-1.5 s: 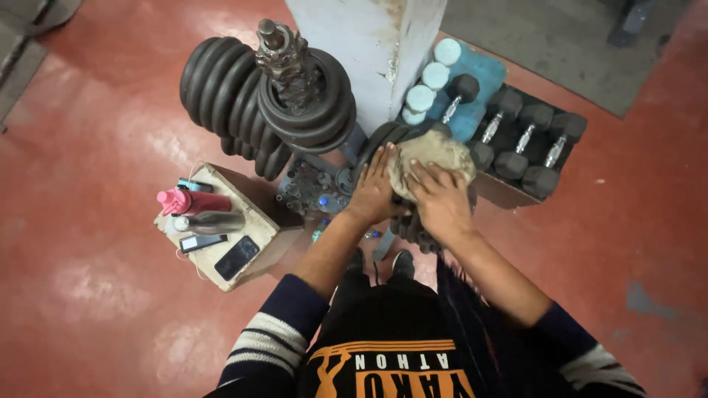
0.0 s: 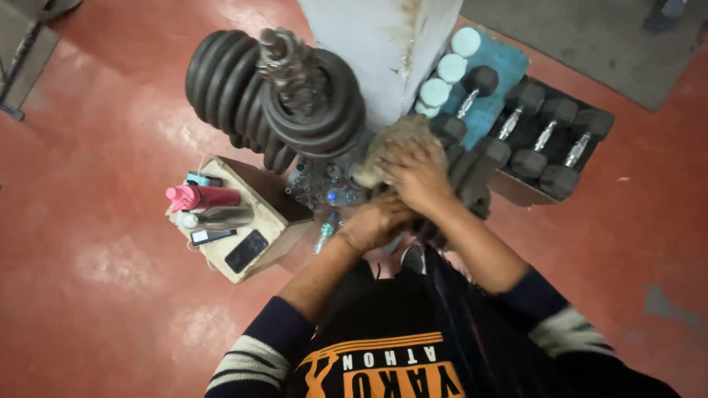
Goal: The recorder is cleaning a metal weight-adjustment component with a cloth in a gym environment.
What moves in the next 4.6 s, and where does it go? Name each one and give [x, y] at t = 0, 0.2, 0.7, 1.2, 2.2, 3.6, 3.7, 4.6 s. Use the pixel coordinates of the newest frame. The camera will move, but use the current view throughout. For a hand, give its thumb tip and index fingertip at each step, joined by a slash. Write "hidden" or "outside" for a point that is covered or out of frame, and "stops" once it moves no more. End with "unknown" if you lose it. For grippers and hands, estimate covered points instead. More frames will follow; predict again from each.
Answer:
beige cleaning cloth: [396, 149] [405, 133] [402, 99] [380, 101] [398, 121] [443, 107] [429, 112] [399, 151]
shiny chrome star collar: [282, 55] [282, 55] [282, 55] [282, 55] [287, 83] [387, 156] [393, 165] [391, 182]
left hand: [406, 227]/[419, 212] [405, 221]/[411, 196] [368, 205]/[358, 181] [366, 161]/[291, 103] [341, 96]/[282, 38] [409, 184]/[407, 127] [403, 160]/[410, 115] [383, 152]/[391, 141]
right hand: [392, 176]/[384, 155] [407, 149]/[408, 132] [404, 132]/[411, 111] [387, 114]/[383, 76] [395, 131]/[398, 108] [451, 131]/[457, 99] [421, 151]/[430, 129] [412, 172]/[413, 153]

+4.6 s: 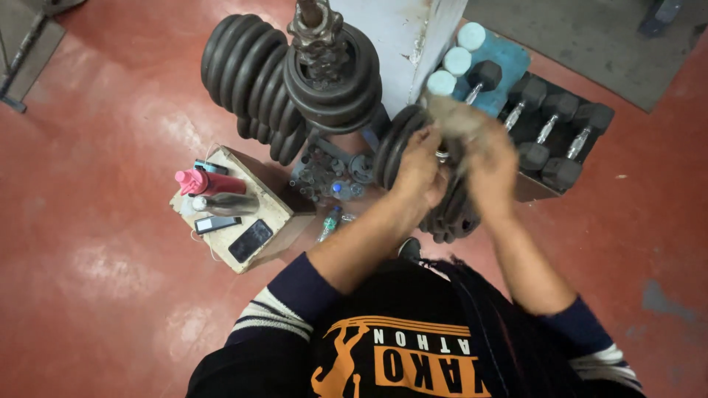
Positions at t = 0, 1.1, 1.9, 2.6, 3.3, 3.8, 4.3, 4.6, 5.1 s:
beige cleaning cloth: [459, 119] [470, 119] [468, 118] [422, 90] [363, 5] [420, 4] [456, 23] [458, 24] [418, 81]
shiny chrome star collar: [441, 154] [431, 139] [433, 140] [414, 159] stops
worn metal star collar: [315, 24] [315, 24] [315, 24] [315, 24] [368, 50] [361, 26] [398, 54] [414, 71] hidden
left hand: [431, 126]/[438, 116] [425, 136]/[418, 121] [439, 156]/[430, 128] [428, 123]/[428, 102] [384, 64]/[365, 16] [394, 46]/outside [422, 73]/outside [413, 40]/outside [401, 63]/[436, 49]
right hand: [471, 140]/[473, 121] [480, 124]/[479, 114] [478, 123]/[479, 112] [447, 116]/[439, 88] [404, 41]/outside [430, 23]/outside [440, 30]/[442, 10] [453, 51]/[462, 27] [452, 132]/[422, 102]

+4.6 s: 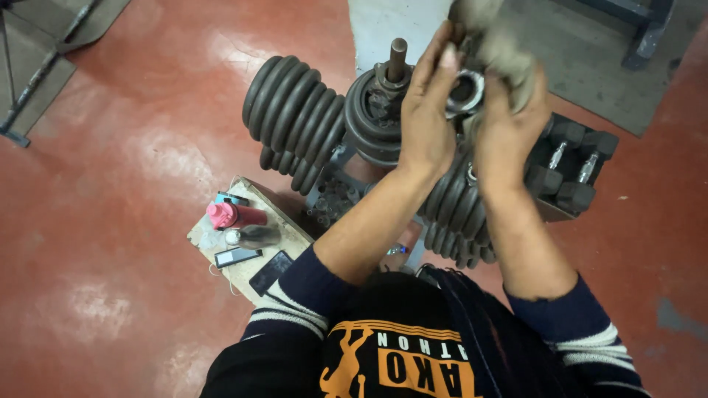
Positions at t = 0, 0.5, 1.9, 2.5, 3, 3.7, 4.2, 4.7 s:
beige cleaning cloth: [496, 53] [460, 101] [531, 96] [521, 97] [512, 101] [558, 88] [529, 116] [529, 149]
worn metal star collar: [464, 91] hidden [469, 99] [486, 118] [500, 122] [521, 127] [496, 142] [499, 144]
left hand: [455, 66]/[448, 32] [435, 88]/[467, 76] [465, 60]/[495, 53] [426, 67]/[487, 86] [483, 83]/[515, 72] [484, 81]/[531, 84] [479, 85]/[521, 89] [505, 84]/[544, 94]
right hand: [490, 76]/[499, 55] [490, 147]/[465, 119] [546, 135]/[527, 103] [505, 125]/[526, 100] [525, 141]/[521, 105] [569, 121]/[580, 102] [533, 156]/[532, 112] [524, 175]/[528, 137]

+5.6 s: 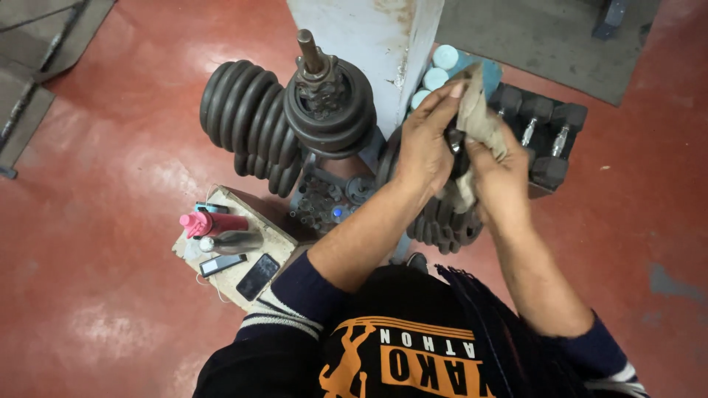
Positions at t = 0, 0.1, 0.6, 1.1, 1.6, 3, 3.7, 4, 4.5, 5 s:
beige cleaning cloth: [476, 127] [479, 123] [456, 105] [449, 133] [450, 140] [464, 138] [463, 150] [466, 148] [473, 147] [476, 149]
worn metal star collar: [455, 140] [452, 140] [449, 158] [447, 170] hidden [457, 162] [451, 164] [449, 165] [445, 166] [461, 171]
left hand: [456, 93]/[467, 87] [450, 92]/[462, 83] [432, 95]/[455, 87] [441, 150]/[443, 144] [451, 161]/[442, 145] [431, 166]/[433, 150] [464, 163]/[469, 125] [445, 154]/[454, 134] [435, 147]/[438, 133] [447, 153]/[454, 140]
right hand: [470, 139]/[476, 110] [464, 134]/[474, 104] [447, 148]/[456, 105] [469, 154]/[457, 131] [469, 160]/[459, 140] [473, 155]/[471, 134] [466, 162]/[463, 140] [468, 158]/[479, 128] [438, 190]/[446, 174] [448, 189]/[465, 174]

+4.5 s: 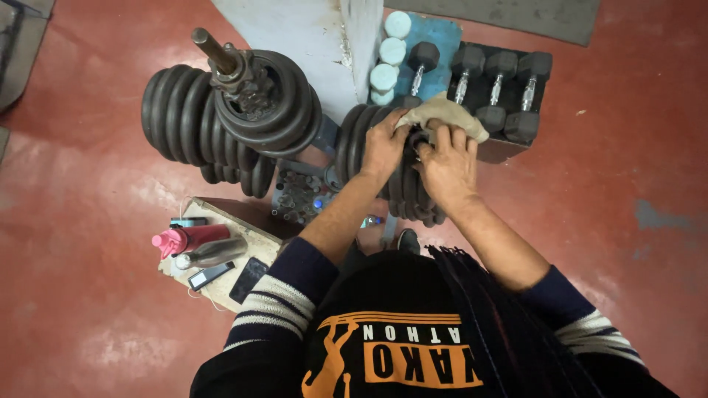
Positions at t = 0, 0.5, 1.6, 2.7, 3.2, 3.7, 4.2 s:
beige cleaning cloth: [445, 115] [448, 117] [482, 84] [419, 50] [409, 84] [472, 109] [473, 109]
shiny chrome star collar: [383, 128] [383, 128] [383, 128] [400, 137] [403, 138] [461, 155] [447, 158]
worn metal star collar: [419, 142] [435, 145] [449, 156] [471, 152] stops
left hand: [407, 123]/[407, 107] [419, 127]/[425, 112] [458, 103]/[453, 102] [393, 79]/[389, 64] [384, 109]/[382, 90] [444, 103]/[447, 83] [442, 105]/[446, 84]
right hand: [418, 168]/[422, 150] [427, 165]/[441, 146] [436, 166]/[457, 158] [395, 149]/[396, 131] [401, 153]/[401, 128] [455, 157]/[464, 143] [444, 166]/[451, 147]

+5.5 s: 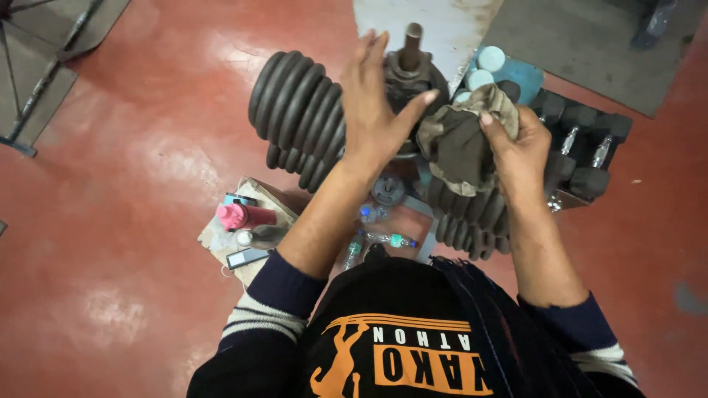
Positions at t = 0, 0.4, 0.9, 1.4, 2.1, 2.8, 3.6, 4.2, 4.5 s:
beige cleaning cloth: [467, 142] [463, 158] [495, 136] [502, 116] [533, 113] [504, 120] [500, 140] [502, 154] [488, 155]
dark metal star collar: [408, 69] [408, 74] [427, 42] [479, 131] [510, 127] hidden hidden [479, 169] [477, 175]
left hand: [424, 85]/[378, 37] [422, 100]/[401, 37] [459, 66]/[417, 4] [483, 153]/[477, 96] [516, 159]/[514, 117] [467, 114]/[484, 123] [490, 138]/[503, 143] [467, 158]/[469, 153] [464, 164]/[466, 155]
right hand: [484, 117]/[488, 113] [482, 135]/[486, 128] [530, 129]/[526, 117] [505, 121]/[506, 110] [544, 125]/[535, 121] [512, 135]/[501, 112] [503, 172]/[503, 136] [495, 169]/[505, 145] [496, 176]/[495, 146]

